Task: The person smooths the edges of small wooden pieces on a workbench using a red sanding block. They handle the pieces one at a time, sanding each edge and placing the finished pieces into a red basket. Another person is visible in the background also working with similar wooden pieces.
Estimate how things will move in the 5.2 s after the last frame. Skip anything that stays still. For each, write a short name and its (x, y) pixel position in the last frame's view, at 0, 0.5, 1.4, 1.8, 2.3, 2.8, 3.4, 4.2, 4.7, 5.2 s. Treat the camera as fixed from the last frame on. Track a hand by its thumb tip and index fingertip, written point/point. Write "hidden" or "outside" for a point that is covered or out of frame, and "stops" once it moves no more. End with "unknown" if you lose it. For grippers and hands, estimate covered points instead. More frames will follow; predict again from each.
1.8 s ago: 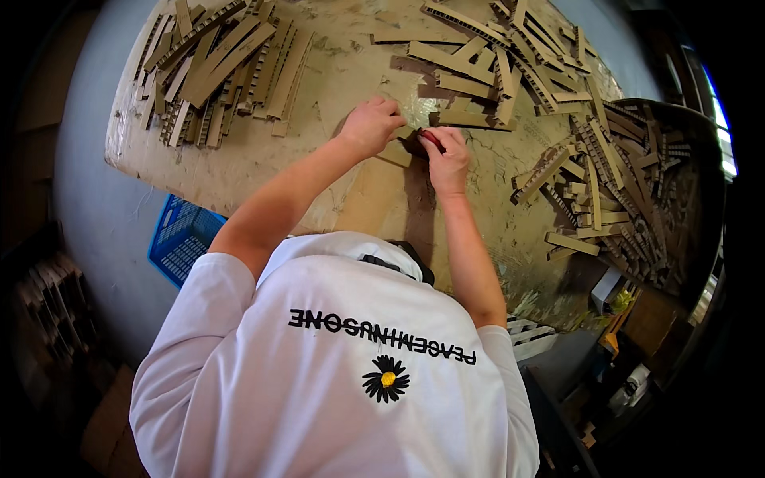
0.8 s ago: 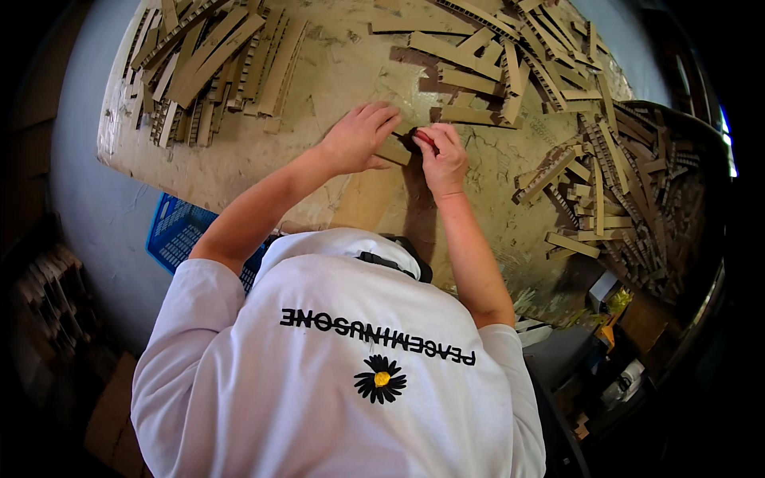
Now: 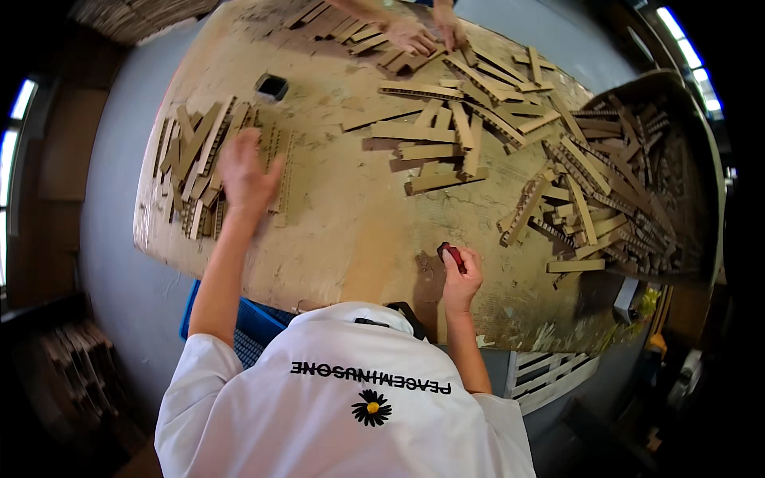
red hand tool: (452, 255) (478, 272) (467, 269) (460, 279) (417, 230) (399, 235) (400, 233) (374, 253) stops
cardboard strip: hidden hidden (371, 243) (384, 233) (384, 233) (381, 231) (384, 231) stops
cardboard strip: hidden hidden (408, 240) (362, 263) (379, 266) (381, 276) (342, 267) stops
cardboard strip: hidden hidden (403, 264) (403, 289) (387, 270) (388, 278) (380, 283) (367, 273) (368, 273) (361, 271)
left hand: (279, 158)/(258, 132) (431, 164)/(427, 134) (382, 258)/(402, 237) (384, 277)/(400, 257) (365, 265)/(379, 247) (372, 271)/(384, 257) (359, 289)/(371, 271) (352, 278)/(356, 266) (357, 276)/(360, 268) (351, 279)/(352, 262)
right hand: (445, 253)/(451, 250) (474, 269)/(476, 267) (465, 267)/(467, 264) (455, 277)/(458, 273) (411, 232)/(412, 227) (394, 237)/(396, 231) (394, 237)/(396, 233) (368, 254)/(370, 248) stops

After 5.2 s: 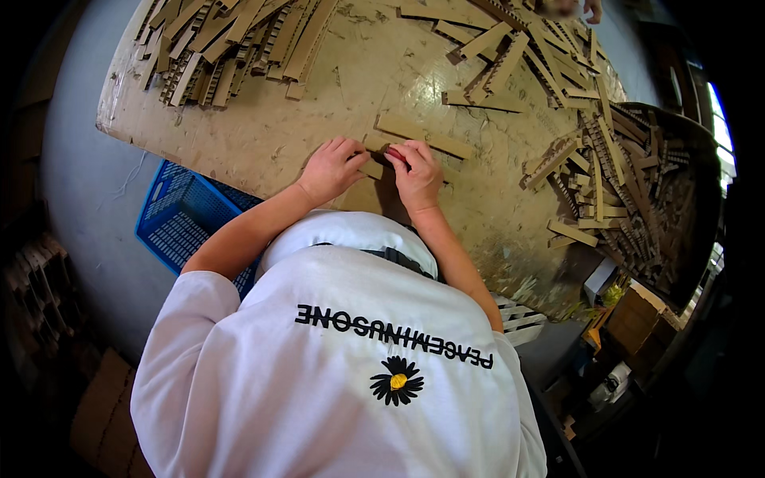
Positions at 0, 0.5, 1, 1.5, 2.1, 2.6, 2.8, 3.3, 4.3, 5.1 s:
red hand tool: (394, 153) (395, 153) (412, 172) (398, 179) (395, 180) (403, 174) (455, 159) (470, 172) (476, 181) (483, 202)
cardboard strip: (380, 145) (380, 145) (380, 145) (380, 145) (380, 145) (380, 145) (380, 145) (445, 156) hidden hidden
cardboard strip: (374, 170) (373, 169) (380, 168) (379, 169) (378, 170) (378, 167) (397, 168) (412, 170) hidden hidden
left hand: (359, 177)/(367, 158) (359, 177)/(366, 161) (366, 174)/(374, 161) (365, 175)/(373, 161) (364, 175)/(371, 162) (361, 172)/(368, 159) (364, 171)/(370, 154) (385, 169)/(407, 122) (362, 14)/outside (457, 127)/(467, 106)
right hand: (388, 155)/(394, 150) (388, 154)/(394, 149) (406, 172)/(411, 167) (393, 178)/(397, 173) (391, 181)/(395, 175) (400, 174)/(405, 169) (448, 157)/(455, 153) (467, 168)/(469, 167) (472, 178)/(472, 176) (482, 200)/(482, 198)

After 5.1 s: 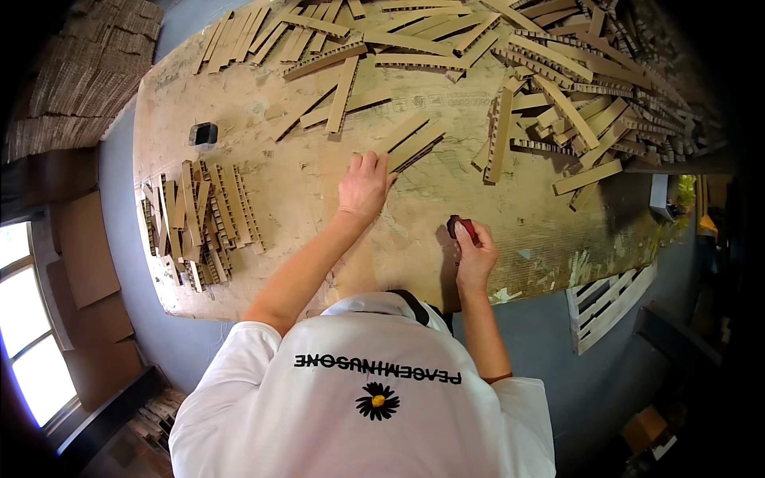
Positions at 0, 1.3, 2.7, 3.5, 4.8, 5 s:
red hand tool: (463, 228) (365, 209) (358, 207) (358, 216) (369, 225) (370, 228)
bunch of three cardboard strips: (404, 146) (352, 216) stops
left hand: (395, 180)/(386, 157) (352, 247)/(326, 212) (348, 246)/(344, 223) stops
right hand: (458, 228)/(461, 224) (362, 212)/(361, 206) (357, 210)/(354, 204) (358, 218)/(353, 212) (369, 228)/(366, 223) (370, 229)/(365, 224)

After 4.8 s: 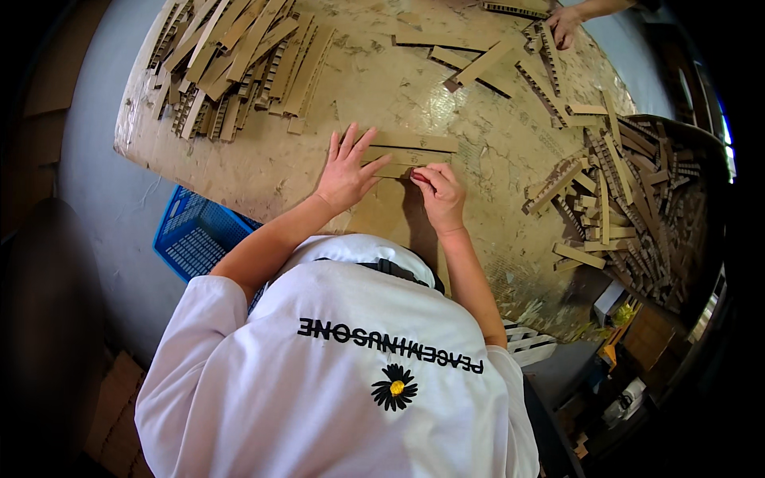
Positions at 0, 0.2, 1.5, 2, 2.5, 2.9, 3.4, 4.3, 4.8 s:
red hand tool: (420, 176) (419, 178) (468, 221) (476, 207) (448, 172) (430, 160) (429, 159) (418, 171) (420, 174)
pair of cardboard strips: (476, 68) (476, 68) (483, 68) (482, 85) (406, 158) (402, 157) (399, 158) (397, 157) (402, 161)
left hand: (374, 180)/(389, 158) (374, 181)/(388, 159) (456, 84)/(451, 66) (453, 90)/(463, 66) (378, 171)/(390, 139) (381, 174)/(395, 140) (383, 178)/(387, 162) (388, 177)/(392, 164) (391, 176)/(395, 165)
right hand: (416, 178)/(419, 172) (416, 179)/(418, 172) (461, 218)/(467, 213) (471, 206)/(476, 203) (443, 171)/(448, 166) (425, 160)/(429, 155) (425, 160)/(429, 155) (415, 173)/(417, 167) (417, 178)/(418, 171)

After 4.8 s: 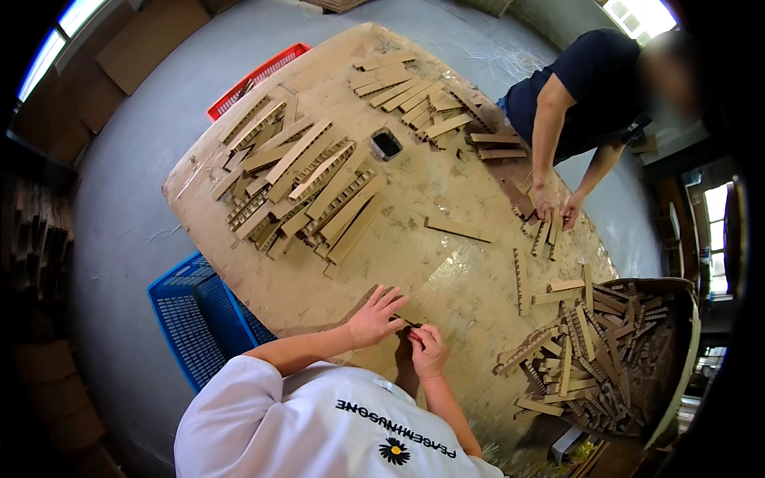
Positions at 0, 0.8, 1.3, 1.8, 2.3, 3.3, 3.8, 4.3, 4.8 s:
red hand tool: (415, 333) (430, 347) (437, 404) (450, 405) (436, 358) (434, 359) (448, 363) (444, 415) (446, 406)
pair of cardboard strips: (404, 321) (381, 261) hidden hidden hidden hidden hidden hidden hidden
cardboard strip: (521, 281) (521, 281) (509, 271) (445, 337) (423, 344) (426, 345) (427, 311) hidden hidden
pair of cardboard strips: (525, 350) (525, 350) (525, 350) (525, 350) (525, 350) (525, 350) (525, 350) (526, 344) (439, 302)
left hand: (391, 330)/(397, 322) (364, 270)/(372, 258) (500, 244)/(517, 244) (424, 314)/(433, 314) (413, 340)/(426, 337) (416, 345)/(428, 341) (397, 300)/(409, 292) (499, 356)/(513, 331) (400, 292)/(414, 283)
right hand: (411, 336)/(414, 330) (423, 345)/(429, 343) (437, 402)/(439, 401) (448, 402)/(450, 401) (433, 356)/(437, 354) (430, 356)/(436, 353) (442, 361)/(447, 359) (446, 409)/(446, 409) (446, 404)/(446, 404)

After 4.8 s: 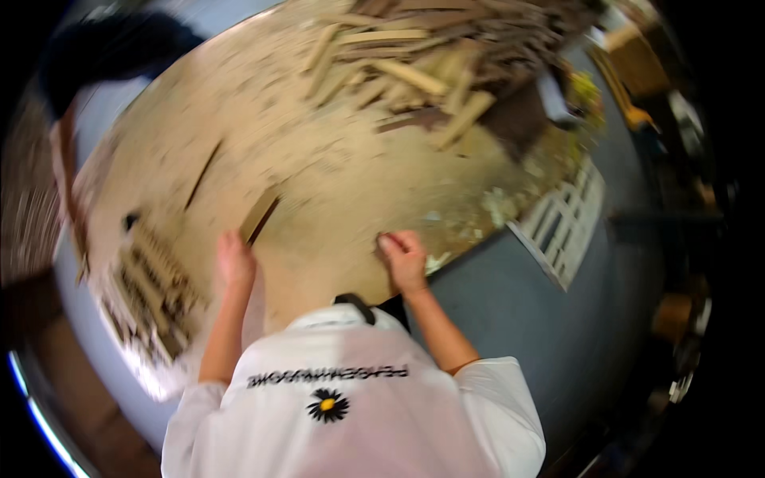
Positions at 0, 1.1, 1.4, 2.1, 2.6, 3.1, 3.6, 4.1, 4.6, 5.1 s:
red hand tool: (390, 243) (291, 228) (294, 232) (293, 233) (290, 233) (300, 247) (301, 250) (300, 251) (307, 245) (400, 242)
pair of cardboard strips: (259, 215) (282, 247) (280, 249) (278, 252) (277, 253) (276, 250) (275, 251) (275, 255) (253, 239) (232, 229)
left hand: (250, 244)/(243, 229) (283, 266)/(274, 246) (287, 265)/(277, 245) (286, 267)/(283, 250) (284, 268)/(282, 253) (285, 267)/(281, 252) (287, 268)/(283, 252) (287, 269)/(282, 253) (237, 266)/(222, 250) (326, 167)/(328, 138)
right hand: (385, 243)/(387, 241) (289, 232)/(286, 227) (290, 236)/(287, 231) (291, 236)/(287, 231) (290, 233)/(286, 229) (299, 250)/(295, 244) (299, 252)/(295, 245) (298, 253)/(295, 248) (302, 248)/(303, 241) (394, 243)/(397, 240)

